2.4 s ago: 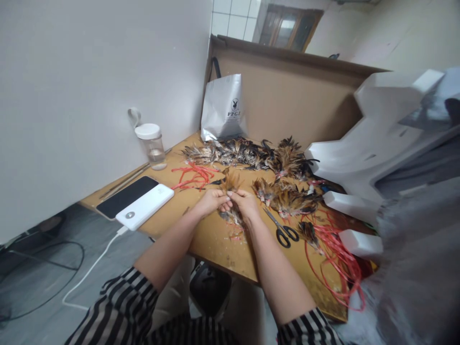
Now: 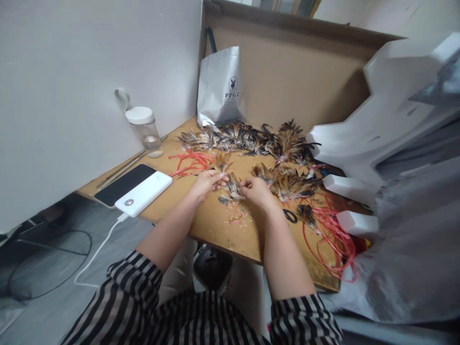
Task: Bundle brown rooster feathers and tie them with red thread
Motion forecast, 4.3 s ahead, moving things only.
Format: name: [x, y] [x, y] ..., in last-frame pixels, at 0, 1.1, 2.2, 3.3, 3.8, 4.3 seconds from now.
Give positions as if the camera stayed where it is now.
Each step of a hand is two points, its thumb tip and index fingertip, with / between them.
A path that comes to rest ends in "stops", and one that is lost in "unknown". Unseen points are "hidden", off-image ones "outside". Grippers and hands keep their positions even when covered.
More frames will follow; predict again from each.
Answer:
right hand: [244, 189]/[241, 188] [242, 175]/[243, 176] [233, 176]/[233, 175] stops

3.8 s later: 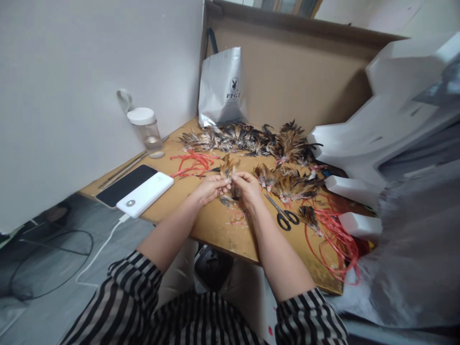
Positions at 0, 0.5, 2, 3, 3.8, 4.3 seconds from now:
bunch of brown rooster feathers: [229, 169] [228, 168] [228, 165] [229, 169] [219, 162] [219, 162]
left hand: [230, 181]/[229, 185] [231, 180]/[229, 184] [227, 176]/[226, 179] [233, 180]/[231, 185] [224, 173]/[225, 177] [225, 173]/[224, 177]
right hand: [234, 177]/[234, 177] [234, 177]/[234, 178] [233, 175]/[233, 181] [234, 179]/[233, 179] [240, 188]/[237, 184] [234, 191]/[234, 193]

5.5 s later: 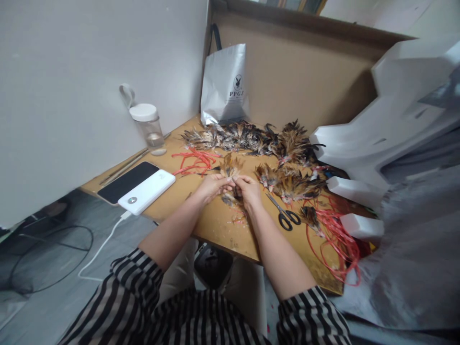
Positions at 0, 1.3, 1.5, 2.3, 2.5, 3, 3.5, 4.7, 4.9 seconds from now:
bunch of brown rooster feathers: [230, 169] [223, 162] [223, 162] [233, 171] stops
right hand: [234, 177]/[234, 179] [235, 195]/[235, 194] [239, 203]/[240, 202] [244, 187]/[244, 190] [245, 183]/[245, 186] [247, 176]/[247, 177] [240, 175]/[241, 182] [235, 176]/[239, 184] [236, 176]/[237, 182]

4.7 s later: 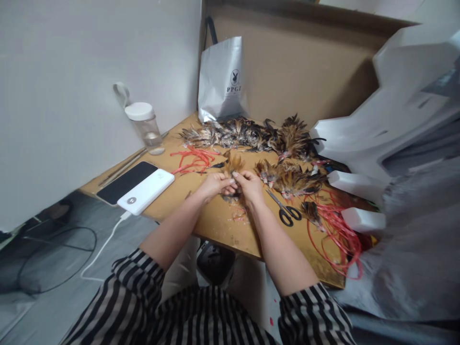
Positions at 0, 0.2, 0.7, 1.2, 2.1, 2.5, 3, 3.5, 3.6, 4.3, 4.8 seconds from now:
bunch of brown rooster feathers: [233, 168] [233, 166] [227, 162] [229, 163] [236, 172] [236, 173] [233, 165] [234, 167] [234, 167] [215, 161] [216, 161]
left hand: [237, 181]/[235, 186] [235, 180]/[232, 185] [231, 174]/[230, 179] [232, 176]/[234, 178] [237, 184]/[235, 188] [237, 184]/[234, 189] [234, 177]/[233, 182] [236, 180]/[235, 185] [236, 180]/[236, 185] [221, 173]/[222, 177] [222, 174]/[223, 177]
right hand: [234, 173]/[238, 181] [235, 173]/[236, 179] [234, 194]/[235, 196] [236, 186]/[238, 186] [242, 185]/[241, 186] [241, 181]/[241, 181] [235, 174]/[238, 177] [236, 175]/[239, 180] [236, 175]/[238, 178] [237, 187]/[233, 179] [243, 171]/[243, 175]

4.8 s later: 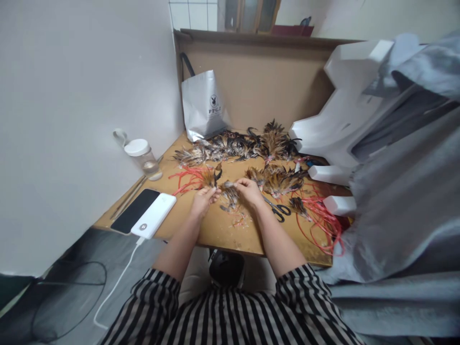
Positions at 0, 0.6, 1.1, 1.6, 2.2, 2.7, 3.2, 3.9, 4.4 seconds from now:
bunch of brown rooster feathers: [210, 179] [209, 179] [215, 180] [224, 185] [219, 182] stops
left hand: [217, 189]/[218, 191] [217, 189]/[217, 189] [220, 191]/[220, 196] [226, 196]/[224, 201] [224, 193]/[223, 198] stops
right hand: [234, 184]/[235, 187] [231, 186]/[232, 188] [235, 191]/[237, 193] [229, 200]/[231, 202] [226, 198]/[229, 202] [227, 186]/[232, 191] [224, 187]/[227, 192] [237, 202]/[236, 200] [236, 198]/[236, 199]

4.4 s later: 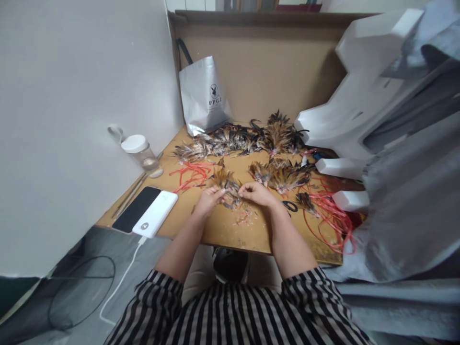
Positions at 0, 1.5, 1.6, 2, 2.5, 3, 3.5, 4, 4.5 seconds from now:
bunch of brown rooster feathers: [222, 179] [216, 176] [218, 176] [223, 178] [224, 178] [214, 174] [209, 174] [219, 177] [216, 176]
left hand: [227, 191]/[228, 192] [222, 187]/[224, 187] [224, 188]/[226, 189] [228, 190]/[228, 193] [229, 191]/[228, 194] [221, 185]/[221, 190] [217, 184]/[218, 187] [225, 189]/[227, 190] [222, 187]/[223, 187]
right hand: [240, 195]/[240, 196] [232, 183]/[233, 187] [232, 183]/[234, 186] [229, 185]/[232, 188] [228, 186]/[231, 189] [231, 183]/[231, 185] [230, 193]/[229, 195] [232, 184]/[231, 186] [225, 186]/[225, 187]

